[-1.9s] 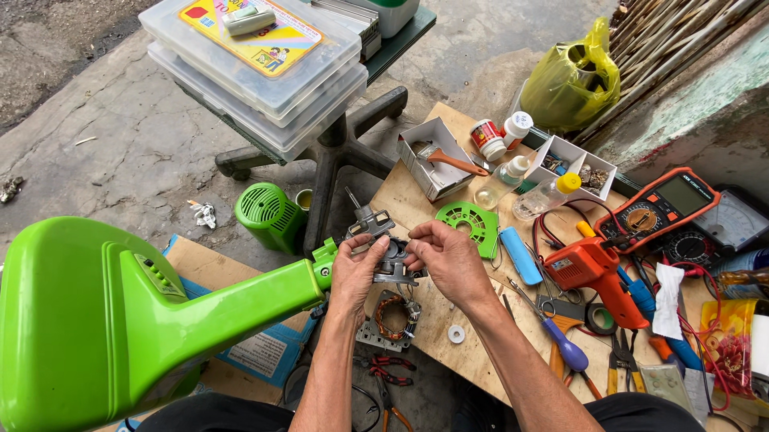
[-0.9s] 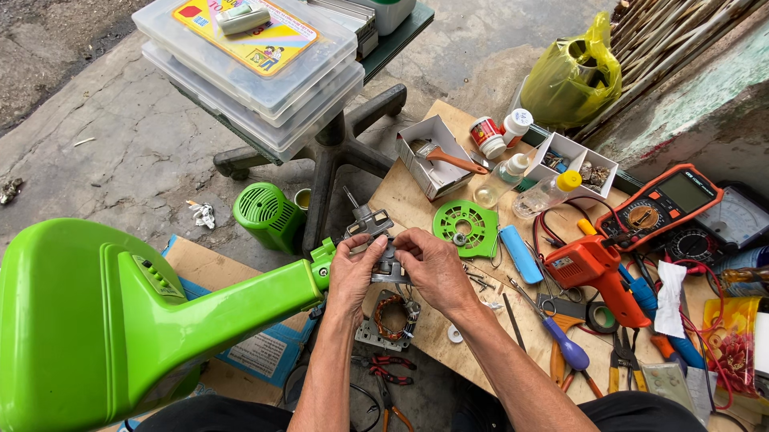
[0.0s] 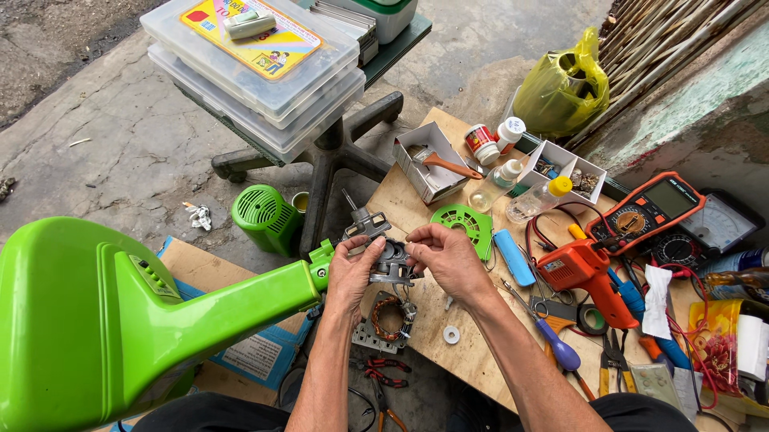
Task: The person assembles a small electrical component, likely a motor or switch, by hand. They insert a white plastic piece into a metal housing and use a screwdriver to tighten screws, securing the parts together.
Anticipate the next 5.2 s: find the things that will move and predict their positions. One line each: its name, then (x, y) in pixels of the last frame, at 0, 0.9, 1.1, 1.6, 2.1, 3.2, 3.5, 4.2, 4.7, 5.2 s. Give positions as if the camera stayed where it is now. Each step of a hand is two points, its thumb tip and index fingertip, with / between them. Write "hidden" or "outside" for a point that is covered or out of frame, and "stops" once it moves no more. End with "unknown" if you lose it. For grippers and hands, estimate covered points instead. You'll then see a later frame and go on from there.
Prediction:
small crumpled tissue wad: (485, 307) (485, 307) (485, 307) (485, 307) (485, 307) (509, 299) (531, 294) (398, 246) (398, 249) (398, 252)
metal tweezers: hidden hidden hidden hidden (505, 346) (512, 362) (495, 367) stops
right hand: (408, 249)/(408, 239) (438, 268)/(435, 264) (442, 267)/(437, 260) (485, 326)/(483, 340) (457, 371)/(480, 402) (514, 299)/(511, 296) (537, 291)/(537, 289) (405, 249)/(401, 243) (413, 257)/(412, 260) (416, 265)/(419, 265)

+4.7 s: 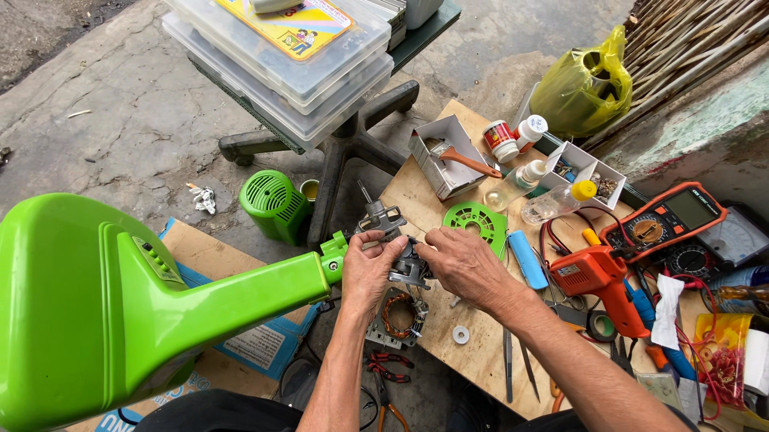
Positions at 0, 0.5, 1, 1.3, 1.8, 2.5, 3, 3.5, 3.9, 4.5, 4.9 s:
small crumpled tissue wad: (418, 247) (417, 250) (415, 253) (414, 252) (439, 245) (414, 247) hidden hidden hidden (415, 259) (416, 256)
left hand: (406, 236)/(382, 234) (408, 241)/(382, 237) (411, 239)/(384, 239) (406, 234)/(377, 236) (399, 239)/(380, 240) (402, 238)/(382, 237) (405, 237)/(381, 234) (410, 240)/(387, 233) (411, 241)/(389, 233) (413, 265)/(389, 230) (415, 266)/(391, 230)
right hand: (430, 256)/(430, 258) (431, 264)/(435, 263) (424, 250)/(419, 256) (429, 250)/(423, 258) (449, 244)/(442, 245) (421, 254)/(412, 248) (417, 255)/(407, 261) (418, 253)/(410, 255) (414, 259)/(406, 264) (419, 259)/(420, 261) (420, 254)/(420, 254)

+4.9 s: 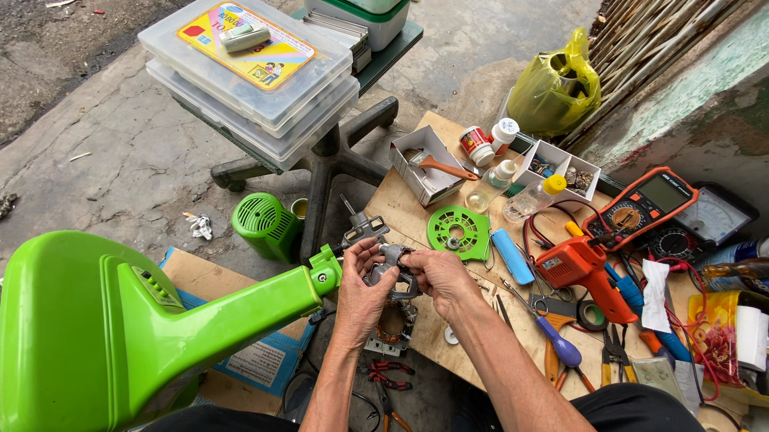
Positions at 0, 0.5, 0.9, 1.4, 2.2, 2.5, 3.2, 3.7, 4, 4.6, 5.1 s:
right hand: (403, 260)/(405, 260) (401, 266)/(397, 254) (398, 260)/(396, 254) (399, 253)/(401, 257) (406, 257)/(409, 257) (412, 259)/(419, 254) (408, 256)/(402, 251) (405, 256)/(403, 242) (402, 253)/(400, 247) (406, 256)/(407, 242) (409, 245)/(409, 227)

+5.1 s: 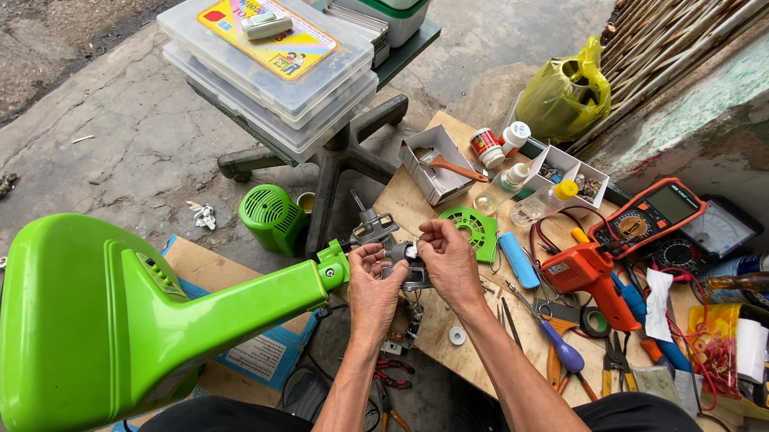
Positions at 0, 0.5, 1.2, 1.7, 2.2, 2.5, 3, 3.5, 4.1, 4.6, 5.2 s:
small crumpled tissue wad: (411, 251) (419, 209) hidden hidden hidden hidden hidden hidden hidden hidden hidden
white folded tissue paper: (658, 305) (658, 305) (658, 305) (658, 305) (658, 305) (658, 305) (660, 300) (562, 265) (382, 238) (387, 234) (376, 232)
left hand: (406, 262)/(378, 247) (401, 261)/(372, 246) (397, 257)/(371, 242) (398, 257)/(366, 235) (408, 259)/(374, 236) (404, 257)/(375, 237) (404, 257)/(376, 229) (406, 259)/(380, 224) (400, 260)/(376, 227) (404, 259)/(379, 229) (404, 258)/(387, 233)
right hand: (421, 245)/(422, 226) (430, 206)/(436, 189) (493, 189)/(487, 179) (694, 284)/(679, 274) (702, 336)/(706, 332) (728, 340)/(742, 300) (655, 327)/(654, 322) (565, 265)/(562, 254) (376, 232)/(375, 219) (385, 227)/(380, 221) (385, 232)/(384, 228)

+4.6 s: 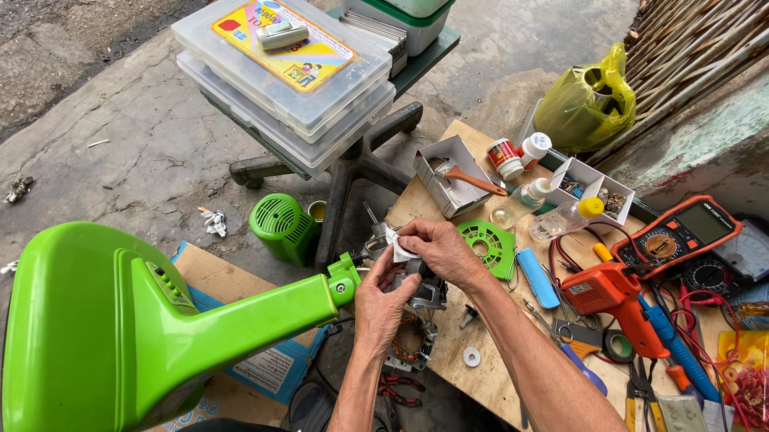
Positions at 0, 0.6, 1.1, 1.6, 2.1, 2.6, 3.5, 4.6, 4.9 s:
purple-handled screwdriver: (585, 372) (585, 372) (585, 372) (585, 372) (585, 372) (585, 372) (585, 372) (596, 387) (593, 386)
left hand: (420, 276)/(394, 243) (420, 275)/(402, 248) (412, 269)/(400, 257) (415, 266)/(404, 257) (412, 266)/(410, 264) stops
right hand: (401, 242)/(395, 235) (401, 247)/(399, 242) (417, 248)/(403, 243) (517, 313)/(512, 304) (491, 331)/(498, 321) (506, 350)/(502, 345) (493, 357)/(497, 344) (555, 336)/(551, 328) (548, 336)/(550, 329)

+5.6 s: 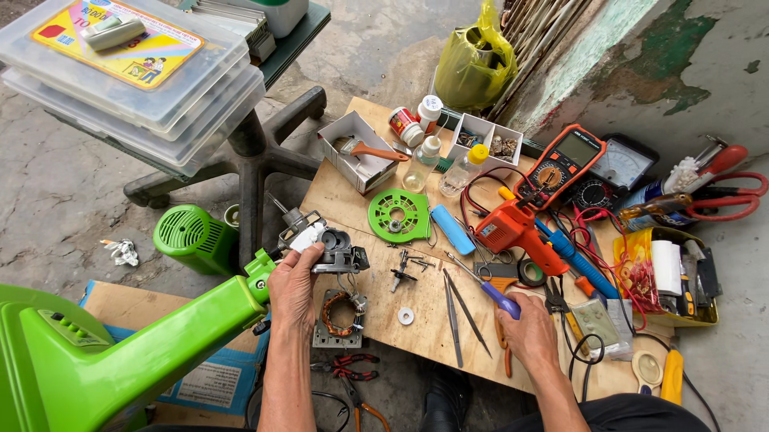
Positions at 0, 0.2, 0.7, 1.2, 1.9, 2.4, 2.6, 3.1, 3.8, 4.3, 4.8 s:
purple-handled screwdriver: (501, 300) (501, 299) (509, 294) (441, 252) (398, 245) (396, 245) (395, 244) (392, 242) (371, 241) (364, 237) (357, 229)
orange-handled cutting pliers: (555, 302) (559, 303) (514, 323) (514, 323) (514, 323) (514, 323) (514, 323) (514, 323) (514, 323) hidden hidden
right hand: (498, 310)/(507, 295) (498, 305)/(504, 296) (502, 298)/(507, 288) (434, 262)/(436, 245) (391, 252)/(396, 236) (389, 250)/(395, 236) (388, 250)/(392, 235) (386, 249)/(390, 234) (364, 243)/(365, 228) (349, 229)/(360, 226) (347, 218)/(361, 215)

